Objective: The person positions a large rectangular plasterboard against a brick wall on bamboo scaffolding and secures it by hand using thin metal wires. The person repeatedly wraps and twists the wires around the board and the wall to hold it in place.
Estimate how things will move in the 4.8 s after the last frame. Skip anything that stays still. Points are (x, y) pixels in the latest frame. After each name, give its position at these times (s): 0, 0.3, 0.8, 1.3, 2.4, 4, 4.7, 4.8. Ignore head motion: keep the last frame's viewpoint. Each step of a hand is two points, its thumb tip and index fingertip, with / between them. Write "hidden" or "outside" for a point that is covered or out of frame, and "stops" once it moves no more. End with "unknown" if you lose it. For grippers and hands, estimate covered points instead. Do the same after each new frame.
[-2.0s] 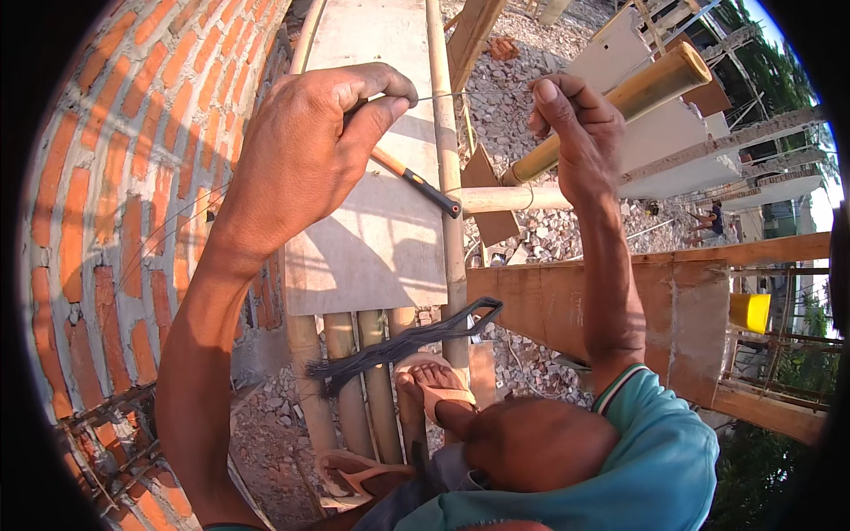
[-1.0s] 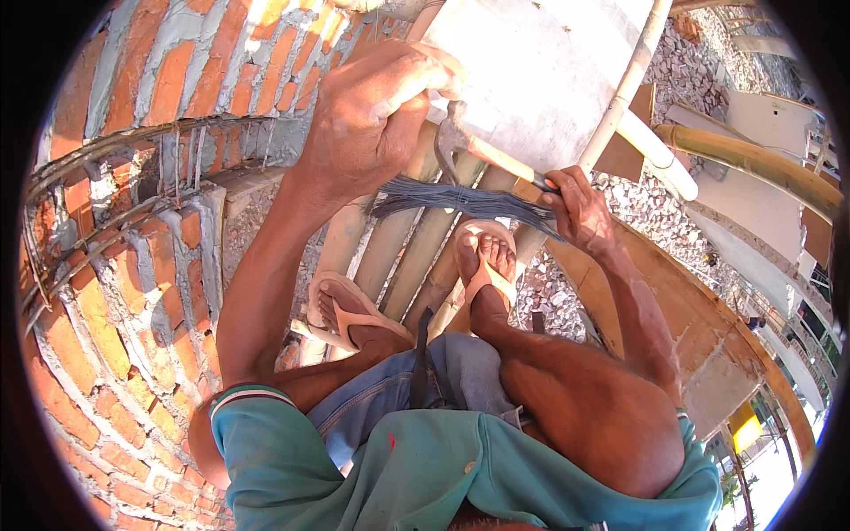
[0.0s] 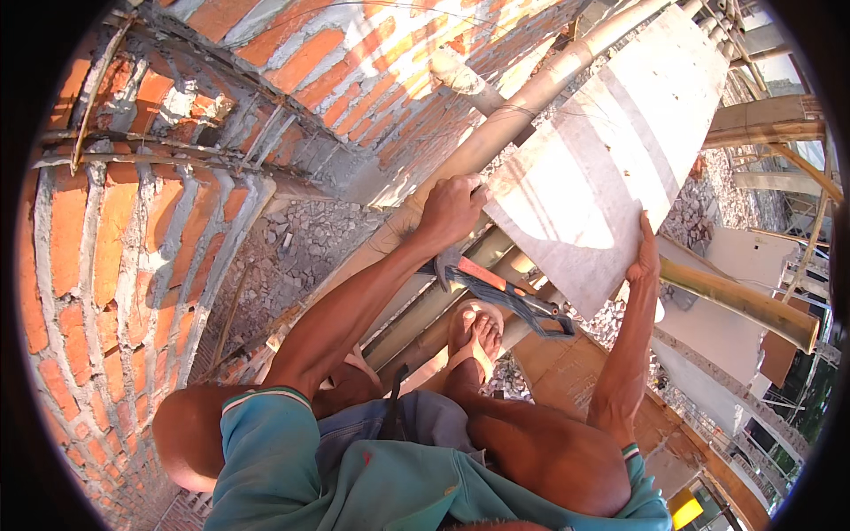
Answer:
large rectangular board: (614, 159) (657, 167) (697, 206) (762, 244) (766, 329) (582, 284) (581, 265) (580, 271)
left hand: (491, 193)/(481, 184) (517, 244)/(509, 220) (542, 264)/(541, 224) (599, 241)/(604, 212) (721, 200)/(686, 196) (538, 69)/(514, 97) (509, 290)/(524, 271) (522, 294)/(536, 275)
right hand: (639, 213)/(624, 212) (691, 231)/(676, 229) (726, 261)/(714, 265) (766, 346)/(761, 330) unknown

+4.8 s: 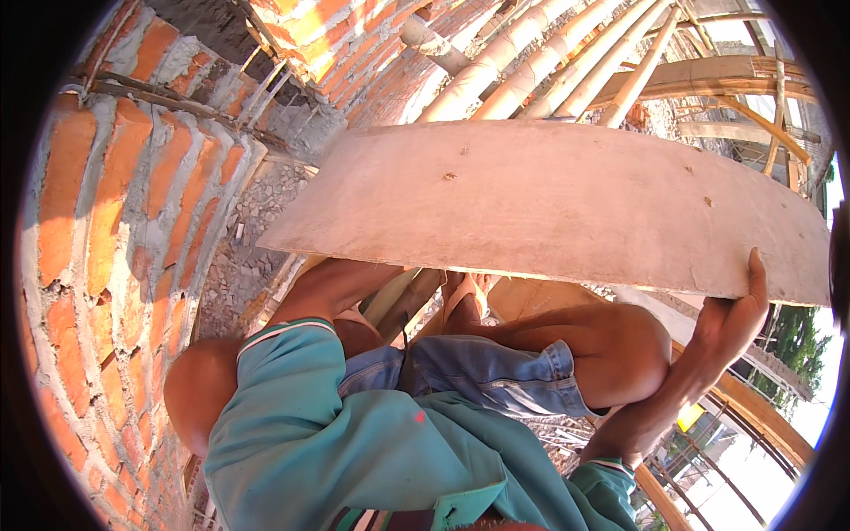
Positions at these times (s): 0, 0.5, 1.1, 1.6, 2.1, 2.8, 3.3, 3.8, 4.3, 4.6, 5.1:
large rectangular board: (558, 199) (579, 178) (657, 220) (647, 219) (656, 228) (656, 232) (667, 231) (683, 229) (690, 232) stops
thin doubled metal wire: outside outside outside outside outside (509, 6) (668, 35) (696, 90) (708, 116) (711, 113) (718, 128)
left hand: (499, 233)/(508, 215) (517, 307)/(519, 290) (513, 104)/(516, 86) (520, 92)/(521, 88) (564, 108)/(547, 118) (607, 67)/(605, 57) (690, 48)/(699, 66) (690, 4)/(691, 8) (710, 134)/(698, 130) (716, 119)/(697, 127) (724, 132)/(702, 139)
right hand: (755, 252)/(751, 243) (751, 234)/(753, 236) (746, 281)/(751, 295) (751, 291)/(748, 288) (744, 299)/(750, 293) (739, 304)/(746, 297) (718, 295)/(746, 295) (737, 297)/(752, 291) (713, 298)/(745, 296) (693, 299)/(735, 292) (717, 301)/(744, 299)

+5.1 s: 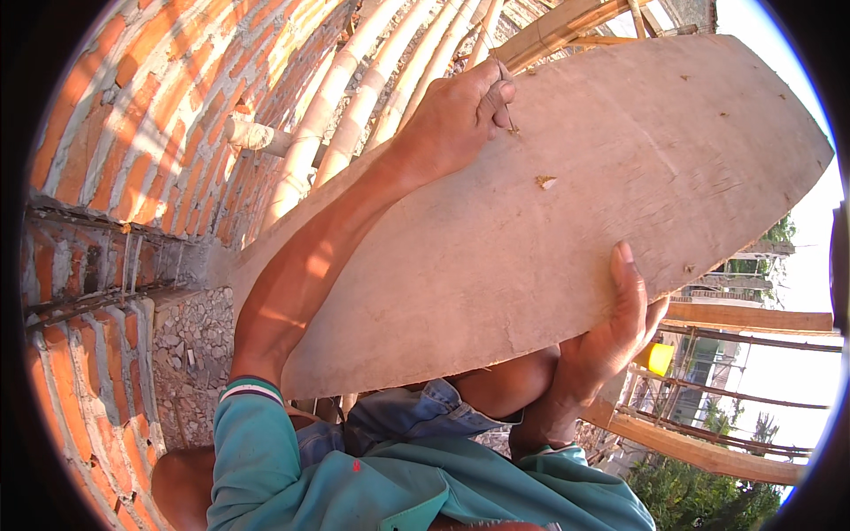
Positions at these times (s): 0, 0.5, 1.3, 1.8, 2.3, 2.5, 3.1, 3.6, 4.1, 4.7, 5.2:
large rectangular board: (531, 212) (536, 208) (538, 204) (538, 200) (540, 203) (536, 204) (538, 205) (534, 200) (557, 179) (548, 171) (546, 168)
thin doubled metal wire: (502, 86) (502, 79) (494, 77) (496, 70) (481, 41) (482, 31) (513, 29) (480, 46) (464, 5) (436, 25) (338, 158)
left hand: (520, 84)/(506, 105) (517, 85)/(501, 106) (501, 88)/(486, 99) (499, 105)/(481, 98) (505, 93)/(483, 96) (491, 93)/(480, 90) (485, 105)/(504, 86) (487, 110)/(491, 91) (493, 65)/(482, 72) (473, 88)/(487, 67) (458, 103)/(479, 80)
right hand: (590, 271)/(632, 247) (568, 272)/(615, 243) (570, 277)/(612, 247) (573, 278)/(606, 247) (635, 286)/(634, 258) (651, 285)/(632, 253) (661, 279)/(629, 248) (655, 287)/(631, 251) (669, 287)/(639, 236) (658, 280)/(630, 237) (624, 280)/(614, 265)

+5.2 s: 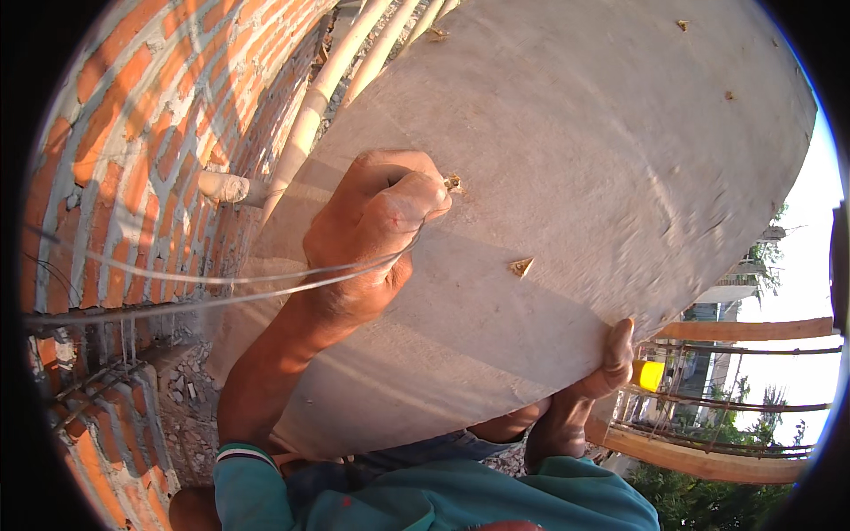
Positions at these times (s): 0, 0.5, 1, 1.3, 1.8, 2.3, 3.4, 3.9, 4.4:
large rectangular board: (525, 219) (521, 222) (517, 227) (516, 228) (514, 232) (488, 215) (384, 251) (296, 297) (322, 221)
thin doubled metal wire: (305, 276) (314, 112) (317, 109) (321, 127) (331, 42) (273, 64) (169, 131) (173, 206) (173, 206)
left hand: (423, 195)/(441, 180) (441, 193)/(437, 183) (441, 184)/(431, 178) (447, 185)/(438, 170) (379, 82)/(395, 44) (343, 131)/(335, 70) (119, 130)/(166, 106) (147, 265)/(163, 247) (226, 295)/(216, 288)
right hand: (606, 327)/(596, 316) (592, 329)/(596, 320) (609, 337)/(592, 318) (593, 331)/(596, 312) (592, 335)/(596, 307) (616, 323)/(620, 290) (539, 295)/(574, 233) (702, 210)/(616, 133) (527, 114)/(563, 57)

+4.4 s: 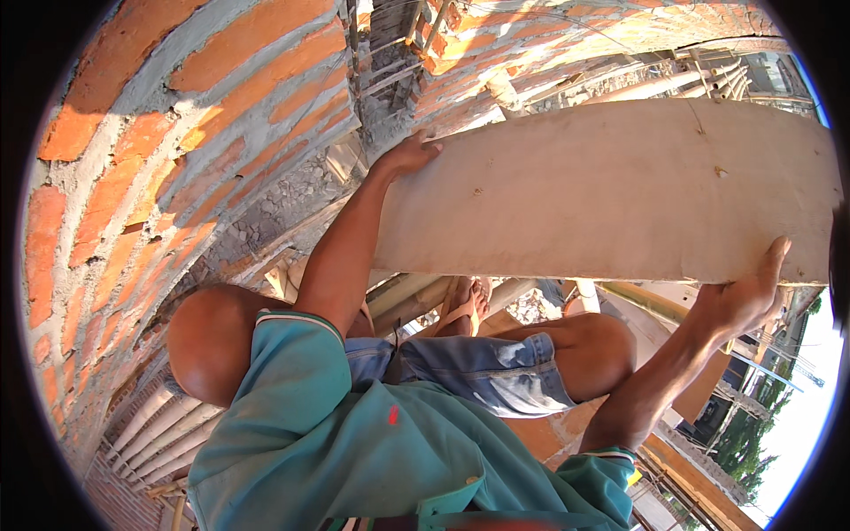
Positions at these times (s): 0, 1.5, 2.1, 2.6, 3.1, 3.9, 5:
large rectangular board: (624, 186) (601, 178) (600, 173) (616, 167) (606, 165) (669, 136) (586, 161)
thin doubled metal wire: hidden (299, 105) (299, 105) hidden hidden hidden (518, 168)
left hand: (441, 149)/(424, 137) (474, 127)/(474, 128) (454, 81)/(476, 78) (453, 112)/(463, 121) (538, 128)/(528, 83) (605, 185)/(626, 112) (462, 198)/(456, 185)
right hand: (761, 235)/(773, 230) (577, 184)/(614, 179) (577, 191)/(615, 189) (609, 181)/(671, 211) (609, 178)/(669, 206) (558, 150)/(627, 136) (589, 162)/(652, 184)

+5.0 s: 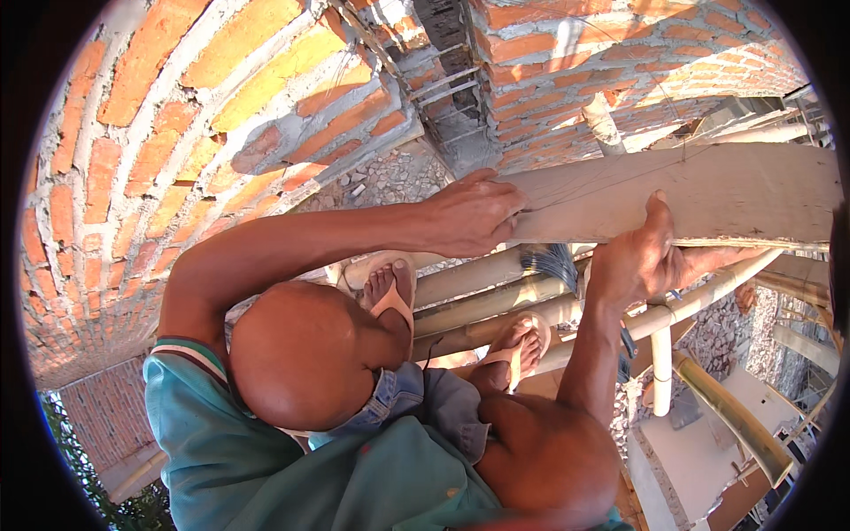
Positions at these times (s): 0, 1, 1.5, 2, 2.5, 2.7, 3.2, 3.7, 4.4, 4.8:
large rectangular board: (664, 195) (618, 194) (613, 196) (670, 188) (639, 196) (637, 198) (643, 197) (655, 199) (647, 200) (622, 211)
thin doubled metal wire: (571, 192) (485, 226) (483, 232) (547, 205) (515, 190) (524, 194) (562, 177) (577, 190) (560, 169) (512, 168)
left hand: (518, 227)/(517, 211) (427, 249)/(438, 229) (456, 263)/(470, 233) (504, 195)/(517, 180) (497, 202)/(493, 192) (503, 219)/(512, 193) (531, 202)/(550, 192) (547, 215)/(571, 202) (548, 185)/(573, 175) (513, 175)/(521, 173)
right hand: (665, 195)/(747, 238) (668, 194)/(755, 227) (675, 195)/(720, 201) (665, 202)/(739, 229) (665, 199)/(732, 214) (666, 200)/(736, 227) (665, 204)/(748, 232) (665, 212)/(755, 246) (668, 209)/(751, 233) (660, 206)/(697, 206)

